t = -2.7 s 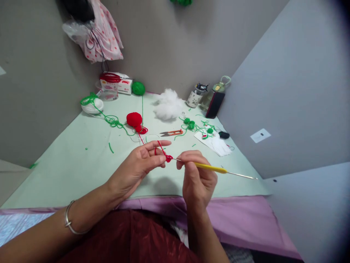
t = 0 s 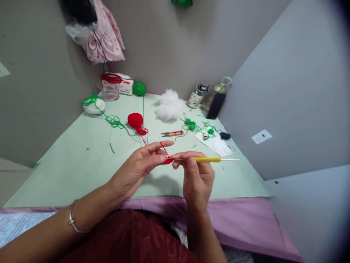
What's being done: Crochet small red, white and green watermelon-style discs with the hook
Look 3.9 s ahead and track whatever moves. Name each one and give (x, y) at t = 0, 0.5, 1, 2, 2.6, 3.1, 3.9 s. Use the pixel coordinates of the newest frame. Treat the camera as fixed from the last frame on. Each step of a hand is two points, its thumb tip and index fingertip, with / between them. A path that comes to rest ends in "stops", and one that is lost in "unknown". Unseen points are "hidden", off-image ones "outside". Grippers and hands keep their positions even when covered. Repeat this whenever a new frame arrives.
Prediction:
yellow-handled crochet hook: (207, 159) (211, 175) (192, 181) (182, 189) (188, 183) (205, 177) (204, 170)
left hand: (169, 154)/(172, 142) (172, 154)/(174, 145) (175, 158)/(175, 146) (174, 158)/(178, 150) (173, 160)/(170, 138) (170, 156)/(171, 142) (173, 159)/(176, 149)
right hand: (190, 157)/(182, 157) (189, 164)/(181, 161) (174, 163)/(169, 159) (174, 164)/(169, 158) (174, 163)/(170, 158) (181, 166)/(174, 160) (183, 160)/(177, 159)

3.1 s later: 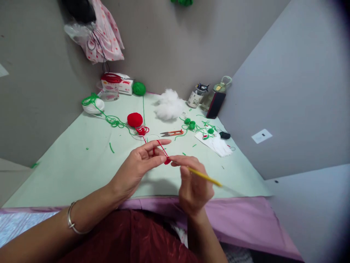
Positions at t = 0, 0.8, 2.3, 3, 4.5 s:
yellow-handled crochet hook: (205, 177) (204, 169) (208, 159) (201, 180) (204, 173)
left hand: (170, 155)/(170, 142) (172, 159)/(176, 149) (167, 152)/(170, 141) (170, 153)/(171, 141) (170, 154)/(172, 146)
right hand: (180, 166)/(173, 160) (182, 160)/(177, 158) (194, 156)/(186, 157) (179, 167)/(173, 160) (182, 162)/(177, 159)

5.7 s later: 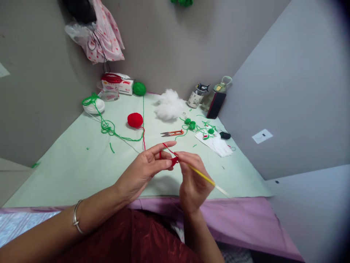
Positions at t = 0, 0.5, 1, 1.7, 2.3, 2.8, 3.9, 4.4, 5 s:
yellow-handled crochet hook: (201, 175) (182, 193) (204, 172) (209, 165) (209, 161) (205, 161) (184, 193) (205, 174) (194, 180)
left hand: (175, 160)/(176, 143) (175, 157)/(174, 143) (177, 161)/(179, 150) (171, 154)/(173, 148) (171, 155)/(174, 145) (174, 160)/(178, 147) (178, 157)/(179, 148) (177, 160)/(175, 141) (177, 161)/(176, 142)
right hand: (180, 161)/(177, 156) (174, 169)/(167, 163) (184, 161)/(177, 159) (192, 158)/(186, 160) (196, 157)/(187, 159) (189, 158)/(182, 158) (176, 169)/(172, 163) (184, 163)/(179, 160) (178, 163)/(174, 158)

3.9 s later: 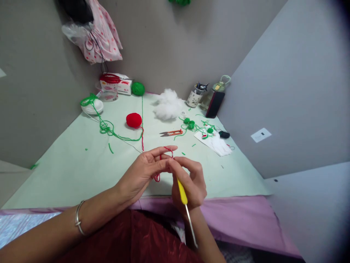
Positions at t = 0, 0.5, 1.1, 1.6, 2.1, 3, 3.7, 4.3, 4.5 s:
yellow-handled crochet hook: (183, 193) (203, 173) (192, 180) (210, 167) (213, 169) (191, 188) (207, 169) (211, 177) (209, 182)
left hand: (177, 157)/(177, 148) (175, 160)/(173, 141) (175, 161)/(174, 142) (172, 157)/(177, 146) (174, 159)/(176, 146) (177, 159)/(176, 142) (177, 161)/(177, 145) (173, 158)/(175, 147) (172, 158)/(174, 148)
right hand: (174, 169)/(170, 163) (182, 163)/(177, 160) (177, 163)/(172, 158) (191, 163)/(183, 161) (192, 163)/(185, 162) (178, 165)/(173, 161) (187, 160)/(183, 158) (189, 167)/(183, 162) (186, 169)/(180, 165)

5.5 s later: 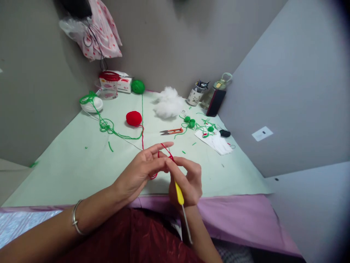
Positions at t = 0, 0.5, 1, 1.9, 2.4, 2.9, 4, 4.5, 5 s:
yellow-handled crochet hook: (179, 194) (212, 173) (205, 169) (202, 164) (186, 149) (168, 126) (160, 139) (150, 146) (152, 151)
small red crochet piece with its working yarn: (171, 159) (167, 155) (170, 160) (172, 163) (163, 151) (156, 130) (151, 132) (159, 133) (157, 140)
left hand: (173, 156)/(173, 143) (170, 153)/(170, 140) (174, 157)/(176, 142) (174, 155)/(177, 149) (169, 145)/(166, 147) (158, 123)/(154, 129) (156, 125)/(155, 128) (163, 132)/(160, 131) (163, 140)/(161, 138)
right hand: (170, 168)/(167, 163) (192, 162)/(188, 160) (185, 160)/(179, 159) (180, 157)/(175, 157) (168, 147)/(170, 148) (160, 132)/(162, 145) (158, 132)/(156, 138) (163, 127)/(163, 131) (159, 127)/(159, 136)

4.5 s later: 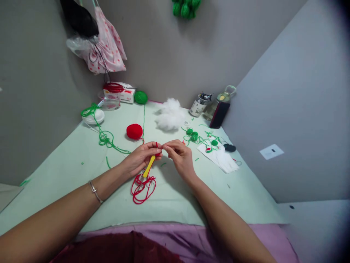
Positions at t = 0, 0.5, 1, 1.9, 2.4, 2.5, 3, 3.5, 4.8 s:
yellow-handled crochet hook: (149, 167) (150, 174) (148, 170) (149, 169) stops
small red crochet piece with its working yarn: (159, 153) (156, 162) (153, 157) (155, 156) (156, 156) (154, 158) (155, 157) (156, 158) (156, 155)
left hand: (163, 151)/(160, 149) (163, 161)/(160, 158) (160, 157)/(157, 154) (159, 155)/(153, 145) (159, 155)/(159, 156) (158, 152)/(157, 157) (158, 155)/(152, 153) (160, 158)/(155, 156) (159, 155)/(156, 155)
right hand: (163, 146)/(162, 149) (159, 149)/(159, 156) (162, 149)/(159, 148) (162, 153)/(162, 156) (159, 153)/(158, 157) (157, 157)/(154, 160) (158, 155)/(153, 159) (159, 153)/(156, 156) (157, 155)/(156, 157)

